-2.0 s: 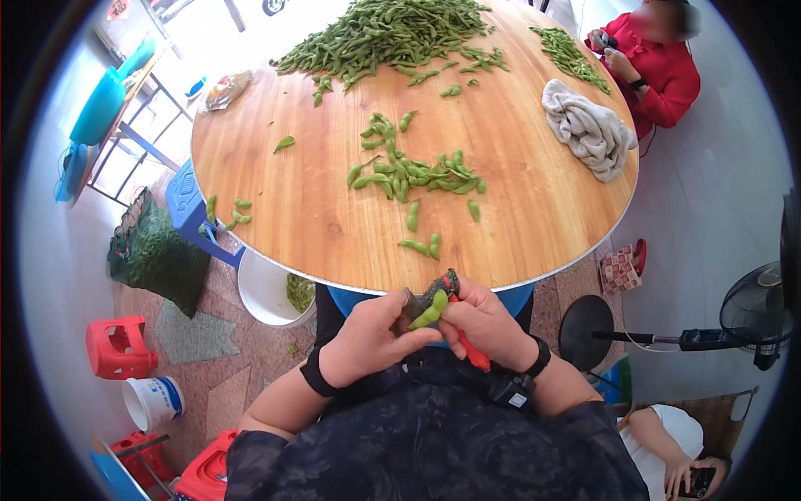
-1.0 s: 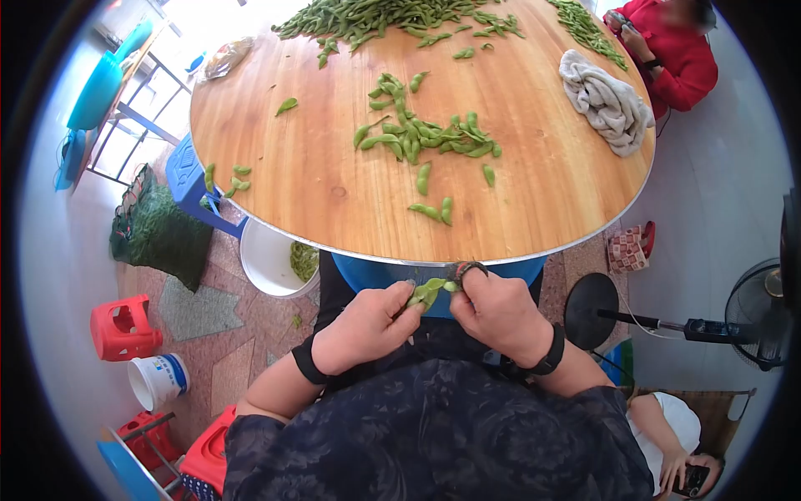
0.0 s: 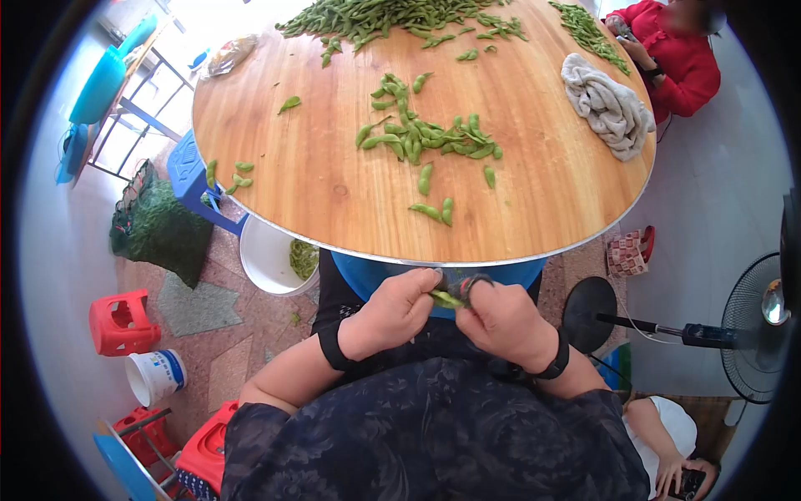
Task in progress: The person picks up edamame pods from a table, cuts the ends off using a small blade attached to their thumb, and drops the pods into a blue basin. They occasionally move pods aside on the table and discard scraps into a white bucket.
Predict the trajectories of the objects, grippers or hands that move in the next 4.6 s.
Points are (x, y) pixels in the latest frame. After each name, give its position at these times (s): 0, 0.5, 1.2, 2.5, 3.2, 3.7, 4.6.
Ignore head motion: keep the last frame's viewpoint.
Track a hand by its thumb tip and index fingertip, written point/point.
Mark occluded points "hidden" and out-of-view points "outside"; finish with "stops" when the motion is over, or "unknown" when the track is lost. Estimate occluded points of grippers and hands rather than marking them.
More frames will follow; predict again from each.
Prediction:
red-handled thumb blade tool: (469, 288) (493, 243) (486, 233) (465, 305) (463, 276) (475, 298) (460, 282)
green edamame pod: (447, 299) (383, 275) hidden hidden hidden hidden hidden
green edamame pod: (447, 212) (447, 212) (451, 235) (436, 301) (452, 287) (447, 301) (440, 298)
left hand: (425, 298)/(438, 291) (366, 281)/(378, 276) (419, 274)/(432, 269) (430, 315)/(418, 330) (436, 307)/(414, 315) (445, 297)/(437, 317) (434, 298)/(447, 303)
right hand: (460, 310)/(473, 304) (471, 256)/(478, 241) (460, 238)/(457, 216) (449, 301)/(439, 301) (453, 289)/(457, 287) (455, 297)/(456, 299) (456, 301)/(459, 289)

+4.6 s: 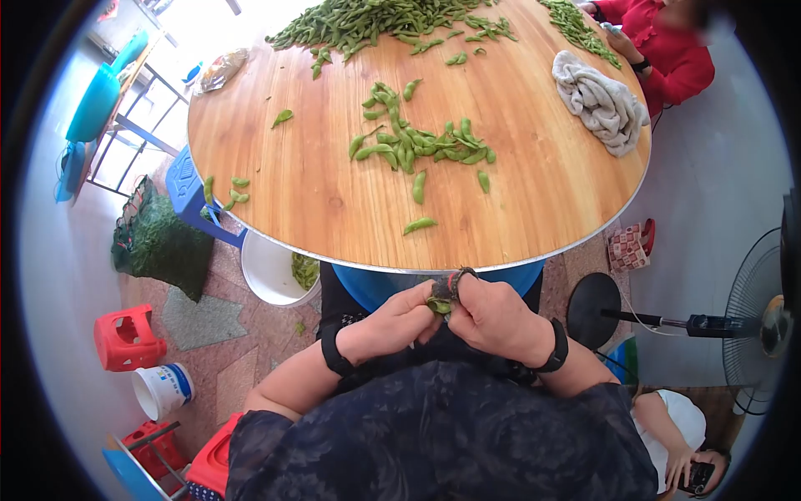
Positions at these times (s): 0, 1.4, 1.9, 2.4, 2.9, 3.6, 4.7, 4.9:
red-handled thumb blade tool: (458, 288) (425, 211) (452, 276) (452, 289) (452, 293) (463, 315) (448, 303) (444, 308)
green edamame pod: (419, 225) (417, 230) (431, 284) (432, 288) (434, 290) (438, 289) (429, 310) (430, 324)
left hand: (433, 305)/(446, 310) (257, 297)/(248, 277) (417, 285)/(422, 312) (424, 296)/(427, 306) (428, 302)/(417, 311) (429, 299)/(424, 321) (429, 321)/(411, 337) (430, 338)/(413, 341)
right hand: (455, 307)/(457, 296) (432, 233)/(428, 211) (437, 299)/(433, 287) (444, 298)/(444, 288) (445, 302)/(448, 289) (443, 294)/(437, 295) (441, 318)/(447, 307) (441, 329)/(448, 317)

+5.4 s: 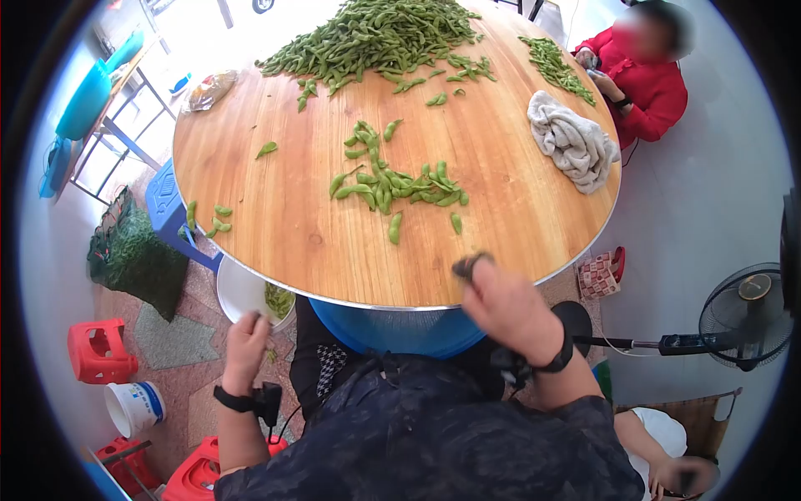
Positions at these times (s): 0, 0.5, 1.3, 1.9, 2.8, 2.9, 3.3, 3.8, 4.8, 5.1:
red-handled thumb blade tool: (472, 274) (450, 273) (418, 325) (408, 316) (430, 314) (438, 278) (403, 236) (449, 316) (434, 355) (426, 357)
short green edamame pod: (457, 223) (423, 266) (397, 327) (387, 323) (305, 313) hidden hidden hidden hidden hidden
green edamame pod: (394, 228) (394, 228) (394, 228) (394, 228) (394, 228) (394, 228) (390, 243) (405, 323) (409, 334) (400, 327)
left hand: (267, 322)/(268, 327) (347, 328)/(353, 320) (391, 338)/(382, 343) (381, 323)/(393, 324) (303, 320)/(297, 330) (262, 313)/(260, 318) (275, 322)/(279, 312) (393, 335)/(400, 349) (401, 356)/(387, 361) (399, 343)/(379, 341)
right hand: (467, 286)/(468, 274) (423, 273)/(421, 255) (414, 334)/(412, 325) (402, 323)/(399, 316) (416, 320)/(423, 302) (423, 282)/(434, 265) (403, 249)/(405, 227) (430, 327)/(425, 306) (416, 339)/(403, 339) (405, 327)/(398, 331)

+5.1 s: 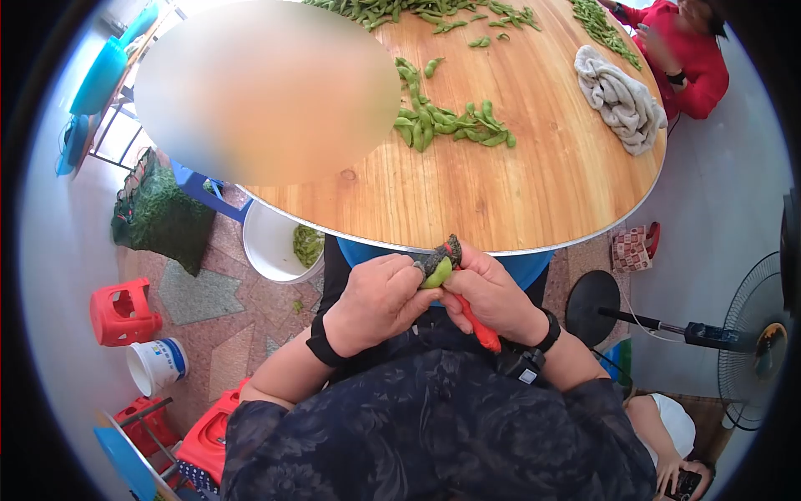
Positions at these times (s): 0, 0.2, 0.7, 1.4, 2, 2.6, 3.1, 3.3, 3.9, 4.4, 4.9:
red-handled thumb blade tool: (466, 308) (463, 312) (443, 295) (452, 284) (473, 266) (439, 155) (490, 271) (488, 266) (468, 282) (458, 282) (470, 285)
green edamame pod: (438, 273) (434, 266) (427, 310) (431, 296) (321, 273) hidden hidden hidden hidden hidden hidden
green edamame pod: hidden hidden hidden hidden hidden (423, 160) (451, 280) (445, 273) (444, 284) (443, 292) (460, 303)
small bunch of edamame pods: (422, 130) (422, 130) (422, 130) (422, 130) (422, 130) (406, 184) stops
left hand: (436, 291)/(414, 287) (425, 278)/(412, 298) (425, 308)/(401, 329) (426, 295)/(427, 313) (312, 274)/(310, 289) (317, 272)/(317, 259) (437, 295)/(431, 290) (445, 289)/(435, 303) (438, 295)/(424, 305) (434, 303)/(419, 306) (450, 297)/(455, 318)
right hand: (444, 273)/(436, 277) (439, 273)/(432, 278) (439, 311)/(445, 298) (445, 302)/(456, 291) (471, 280)/(481, 275) (440, 173)/(443, 156) (467, 285)/(462, 243) (465, 276)/(477, 255) (464, 295)/(468, 285) (455, 295)/(451, 278) (471, 294)/(456, 291)

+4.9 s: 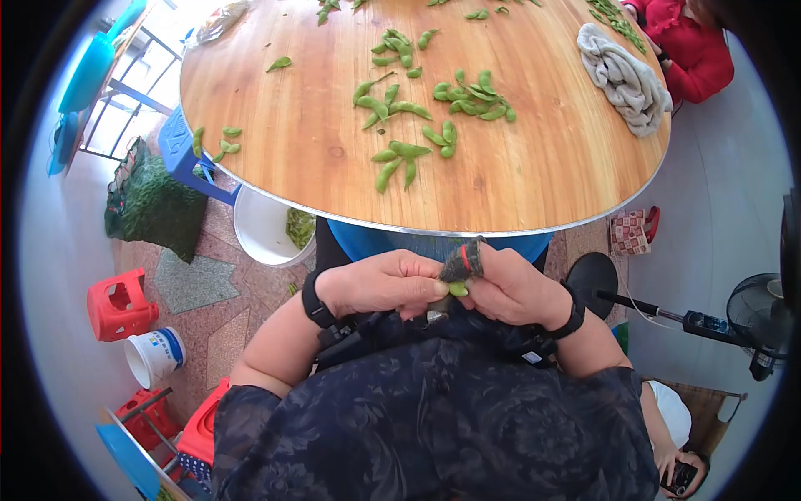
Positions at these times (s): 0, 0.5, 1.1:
green edamame pod: (457, 288) (446, 269) (440, 262)
left hand: (445, 282)/(451, 304) (432, 294)/(408, 299) (432, 278)/(417, 291)
right hand: (468, 279)/(452, 276) (459, 282)/(455, 272) (449, 268)/(464, 258)

